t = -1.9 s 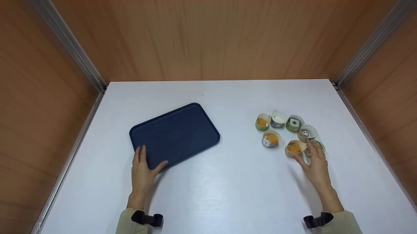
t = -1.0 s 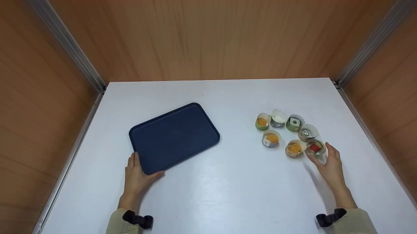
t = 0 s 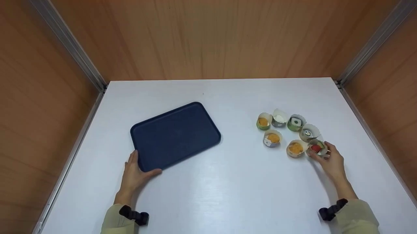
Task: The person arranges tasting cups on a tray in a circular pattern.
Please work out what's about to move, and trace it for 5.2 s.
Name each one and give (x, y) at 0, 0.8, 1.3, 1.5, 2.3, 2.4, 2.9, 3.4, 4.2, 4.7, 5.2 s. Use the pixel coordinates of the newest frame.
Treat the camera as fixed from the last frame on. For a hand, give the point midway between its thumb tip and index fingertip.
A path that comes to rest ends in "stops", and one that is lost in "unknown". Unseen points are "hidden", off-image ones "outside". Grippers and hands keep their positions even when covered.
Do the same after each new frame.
dark blue tray: (176, 136) (180, 136) (187, 136) (189, 136) (201, 137) (202, 138) (211, 139) (217, 141) (220, 142) stops
left hand: (145, 160) (148, 158) (154, 157) unknown

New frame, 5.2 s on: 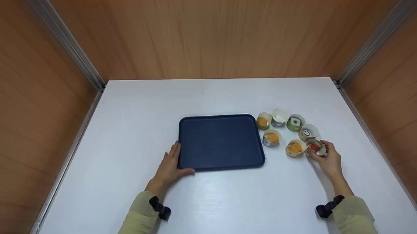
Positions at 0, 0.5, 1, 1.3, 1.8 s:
tasting cup with red topping: (317, 148) (320, 149) (321, 151) (314, 152) (290, 151)
right hand: (312, 146) (317, 148) (318, 150) (310, 151) (287, 150)

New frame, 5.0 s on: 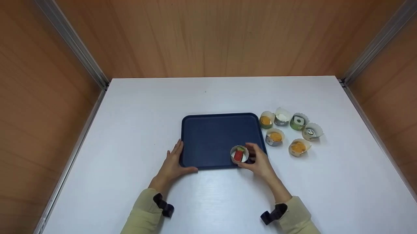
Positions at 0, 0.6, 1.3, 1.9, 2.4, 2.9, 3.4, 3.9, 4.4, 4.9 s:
tasting cup with orange topping: (299, 148) (299, 148) (299, 148) (299, 148) (299, 148) (300, 147) (300, 147) (300, 148) (298, 151) (290, 151)
right hand: (239, 154) (256, 153) (281, 150) (299, 147) (299, 145) (296, 145) (296, 144) (295, 146) (293, 147) (285, 149)

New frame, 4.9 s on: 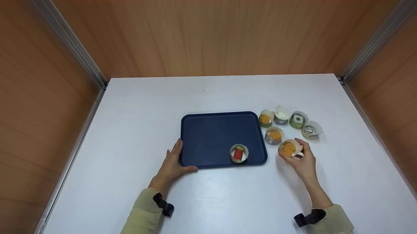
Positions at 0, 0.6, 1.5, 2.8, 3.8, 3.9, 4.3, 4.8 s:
tasting cup with orange topping: (289, 149) (273, 142) (254, 134) (247, 135) stops
right hand: (285, 147) (268, 140) (249, 132) (242, 134) (240, 135) (240, 135) (242, 135) (251, 136)

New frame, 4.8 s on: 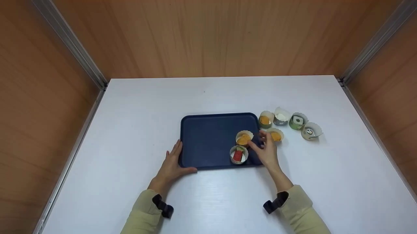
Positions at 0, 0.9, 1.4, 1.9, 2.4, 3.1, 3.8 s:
tasting cup with orange topping: (275, 136) (275, 136) (275, 136) (275, 135) (275, 135) (277, 136) (269, 129)
right hand: (251, 137) (272, 139) (273, 136) (271, 134) (270, 133) (271, 134) (263, 127)

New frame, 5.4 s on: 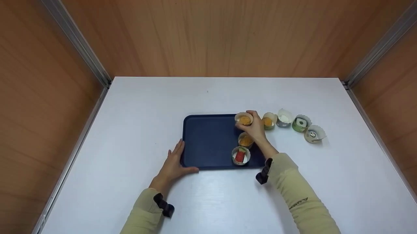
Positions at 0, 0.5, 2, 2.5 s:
right hand: (239, 118) (238, 122) (245, 122) (257, 125)

